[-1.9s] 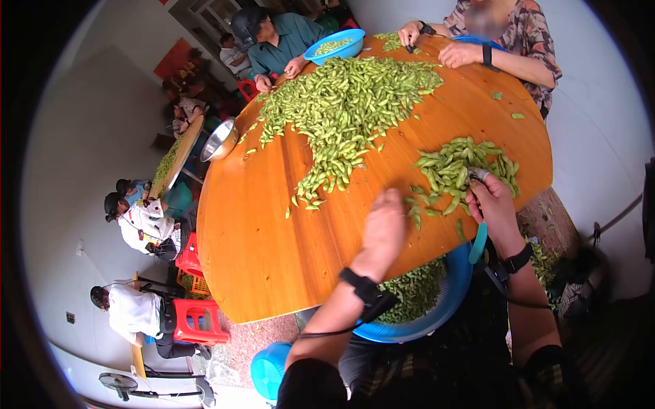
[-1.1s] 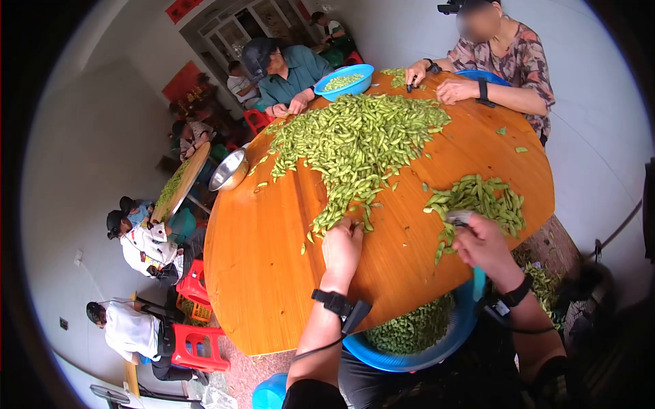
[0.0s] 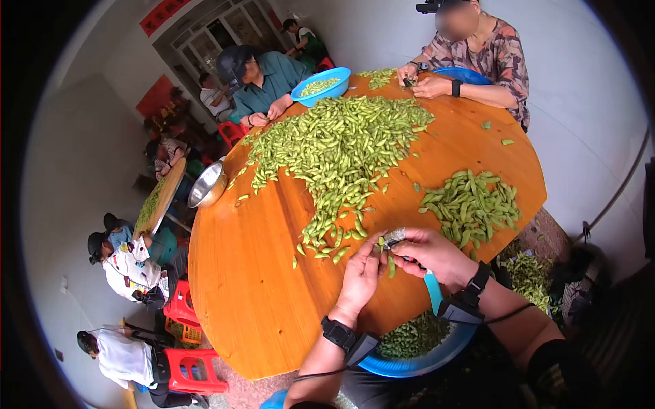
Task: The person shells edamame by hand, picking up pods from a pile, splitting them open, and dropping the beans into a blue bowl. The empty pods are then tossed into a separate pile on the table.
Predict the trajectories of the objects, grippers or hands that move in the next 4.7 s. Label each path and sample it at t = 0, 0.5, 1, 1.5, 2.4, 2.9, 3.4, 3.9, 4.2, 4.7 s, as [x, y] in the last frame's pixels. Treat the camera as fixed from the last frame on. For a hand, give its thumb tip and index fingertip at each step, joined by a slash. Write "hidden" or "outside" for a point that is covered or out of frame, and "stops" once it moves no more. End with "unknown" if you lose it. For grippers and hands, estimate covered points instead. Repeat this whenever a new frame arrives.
teal-handled shelling tool: [427, 275] [415, 278] [419, 281] [408, 276] [426, 285] [409, 286] [421, 281] [431, 281] [441, 274] [480, 264]
green edamame pod: [382, 243] [374, 242] [375, 246] [369, 244] [377, 257] [376, 252] [378, 249] [387, 252] [403, 248] [448, 240]
left hand: [382, 251]/[386, 234] [375, 242]/[378, 236] [375, 242]/[385, 238] [365, 240]/[376, 235] [366, 244]/[374, 235] [371, 242]/[374, 228] [376, 245]/[380, 229] [390, 254]/[396, 246] [386, 256]/[395, 247] [383, 266]/[385, 264]
right hand: [396, 248]/[391, 250] [387, 250]/[382, 250] [390, 255]/[385, 254] [382, 249]/[379, 248] [391, 263]/[393, 263] [379, 256]/[384, 258] [389, 253]/[396, 256] [397, 254]/[404, 253] [411, 249]/[414, 253] [456, 234]/[464, 243]

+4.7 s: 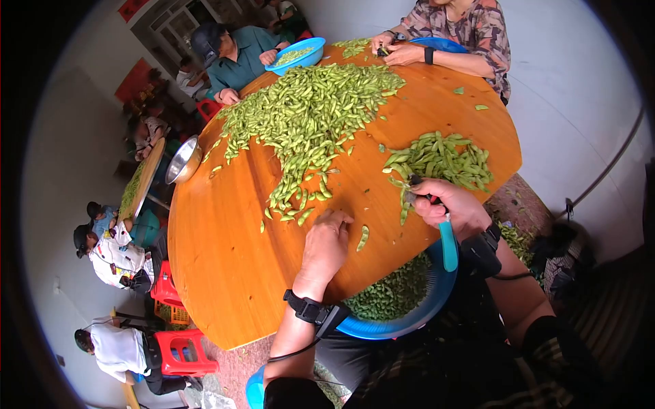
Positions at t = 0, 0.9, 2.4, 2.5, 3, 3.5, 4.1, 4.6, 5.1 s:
teal-handled shelling tool: [444, 223] [446, 237] [437, 244] [440, 241] [431, 247] [433, 251] [437, 251] [431, 255] [462, 213]
green edamame pod: [362, 238] [378, 202] [383, 211] [384, 214] [383, 207] [382, 208] [379, 211] [368, 213] [363, 237]
left hand: [345, 226]/[348, 223] [380, 211]/[380, 204] [375, 219]/[380, 211] [372, 220]/[378, 211] [380, 218]/[384, 210] [379, 221]/[382, 213] [383, 223]/[377, 219] [366, 221]/[374, 213] [339, 230]/[326, 224]
right hand: [417, 191]/[426, 201] [418, 204]/[405, 202] [404, 220]/[398, 222] [402, 220]/[395, 222] [402, 219]/[395, 220] [399, 225]/[392, 230] [400, 225]/[396, 229] [395, 229]/[389, 229] [446, 176]/[448, 182]

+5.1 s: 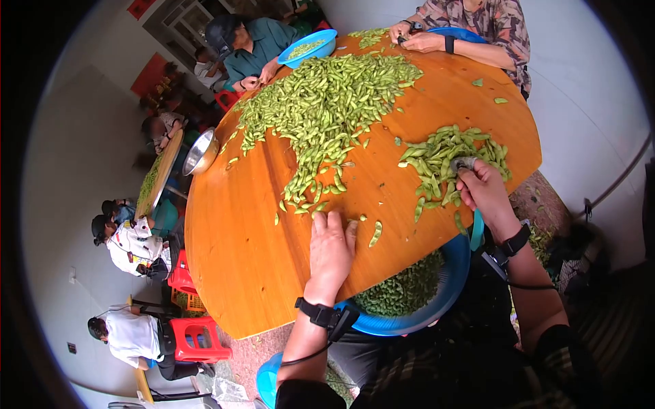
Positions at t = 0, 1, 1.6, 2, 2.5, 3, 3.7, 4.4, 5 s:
teal-handled shelling tool: [477, 213] [478, 214] [478, 214] [479, 215] [445, 242] [436, 247] [431, 252] [425, 245] [408, 258]
green edamame pod: hidden hidden hidden hidden [392, 206] [389, 208] [384, 208] [376, 208] [364, 208]
left hand: [351, 225]/[339, 219] [411, 291]/[417, 278] [411, 192]/[408, 186] [346, 187]/[334, 191] [389, 218]/[392, 202] [395, 221]/[392, 207] [390, 218]/[390, 210] [375, 205]/[382, 192] [361, 209]/[374, 197]
right hand: [462, 172]/[464, 180] [464, 172]/[462, 179] [464, 172]/[462, 177] [463, 175]/[460, 177] [411, 213]/[406, 220] [404, 220]/[400, 224] [398, 219]/[395, 224] [390, 214]/[388, 222] [378, 225]/[369, 213]

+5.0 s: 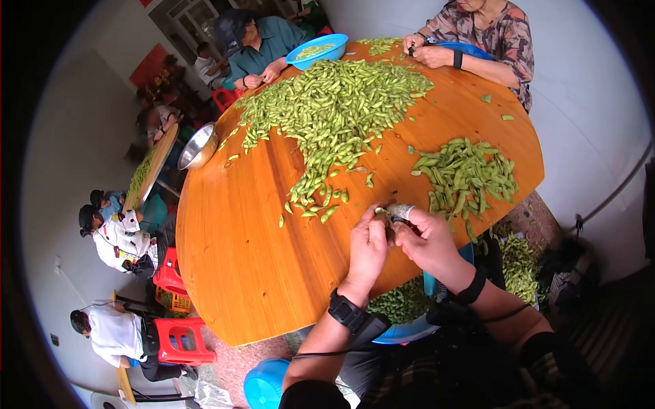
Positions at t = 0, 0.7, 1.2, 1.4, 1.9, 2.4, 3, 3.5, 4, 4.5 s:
teal-handled shelling tool: [426, 265] [419, 257] [414, 261] [416, 259] [446, 247] [475, 217] [478, 223] [480, 251] [473, 295] [563, 263]
green edamame pod: [383, 214] [384, 212] [379, 217] [380, 215] [410, 204] hidden hidden hidden hidden hidden
green edamame pod: hidden hidden hidden hidden hidden hidden hidden [423, 280] [431, 264] [558, 239]
left hand: [379, 214]/[392, 203] [385, 212]/[389, 195] [373, 213]/[390, 214] [374, 213]/[388, 213] [399, 233]/[409, 221] [399, 325]/[401, 320] [411, 285]/[412, 283] [428, 290]/[425, 274] [423, 271]/[422, 241] [423, 291]/[421, 286]
right hand: [397, 231]/[388, 219] [394, 220]/[386, 217] [391, 221]/[385, 223] [392, 218]/[385, 218] [425, 204]/[419, 199] [461, 179]/[460, 179] [463, 184]/[459, 186] [450, 221]/[443, 223] [438, 271]/[432, 265] [565, 241]/[565, 251]

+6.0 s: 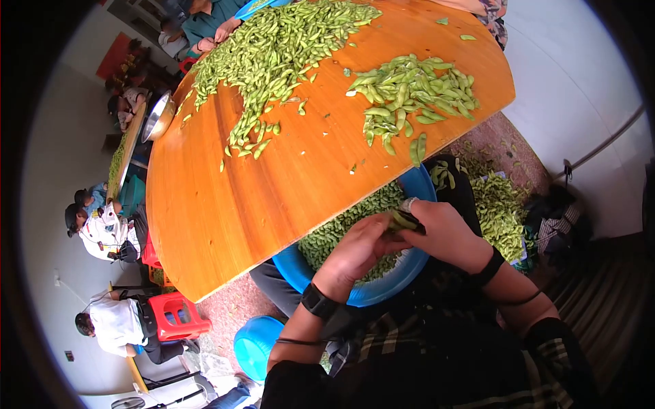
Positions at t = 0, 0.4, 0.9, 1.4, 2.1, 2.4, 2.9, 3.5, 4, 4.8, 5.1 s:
teal-handled shelling tool: [413, 225] [455, 193] [532, 220] [513, 213] [487, 226] [488, 226] [488, 226] [490, 230] [491, 225] [410, 196] [357, 158]
green edamame pod: [399, 220] [442, 187] hidden hidden hidden hidden hidden hidden hidden hidden hidden
left hand: [391, 217]/[404, 217] [397, 211]/[405, 210] [395, 241]/[394, 235] [321, 251]/[322, 245] [343, 266]/[345, 262] [351, 275]/[355, 273] [371, 283]/[382, 273] [337, 264]/[336, 254] [301, 288]/[307, 277] [264, 143]/[262, 138] [294, 130]/[299, 116]
right hand: [404, 232]/[417, 220] [444, 190]/[450, 187] [527, 216]/[531, 216] [512, 214]/[514, 213] [485, 229]/[485, 226] [486, 229]/[487, 225] [486, 229]/[487, 225] [490, 231]/[489, 229] [489, 229]/[489, 228] [362, 159]/[351, 157] [315, 127]/[308, 129]

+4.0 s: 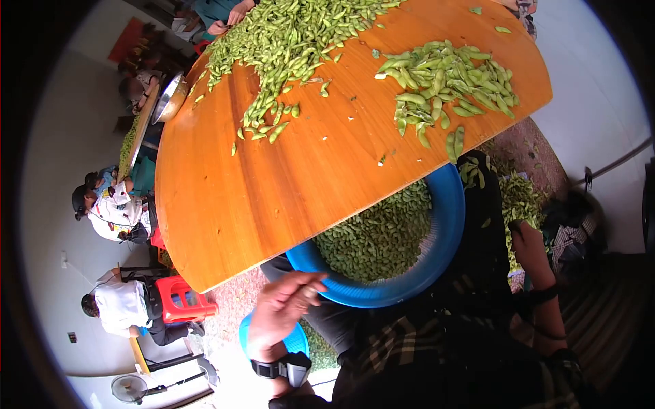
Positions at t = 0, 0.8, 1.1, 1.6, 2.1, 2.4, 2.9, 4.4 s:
teal-handled shelling tool: [517, 230] [452, 200] [390, 148] [377, 154] [374, 154] [380, 150] [382, 148] [446, 134]
left hand: [315, 290]/[322, 278] [281, 125]/[278, 120] [316, 112]/[322, 97] [324, 125]/[323, 105] [324, 125]/[328, 115] [314, 118]/[324, 106] [311, 110]/[326, 103] [305, 139]/[305, 134]
right hand: [514, 235]/[514, 233] [399, 152]/[385, 148] [341, 110]/[332, 112] [330, 124]/[329, 131] [332, 123]/[323, 119] [334, 117]/[326, 118] [334, 116]/[325, 115] [414, 86]/[408, 90]

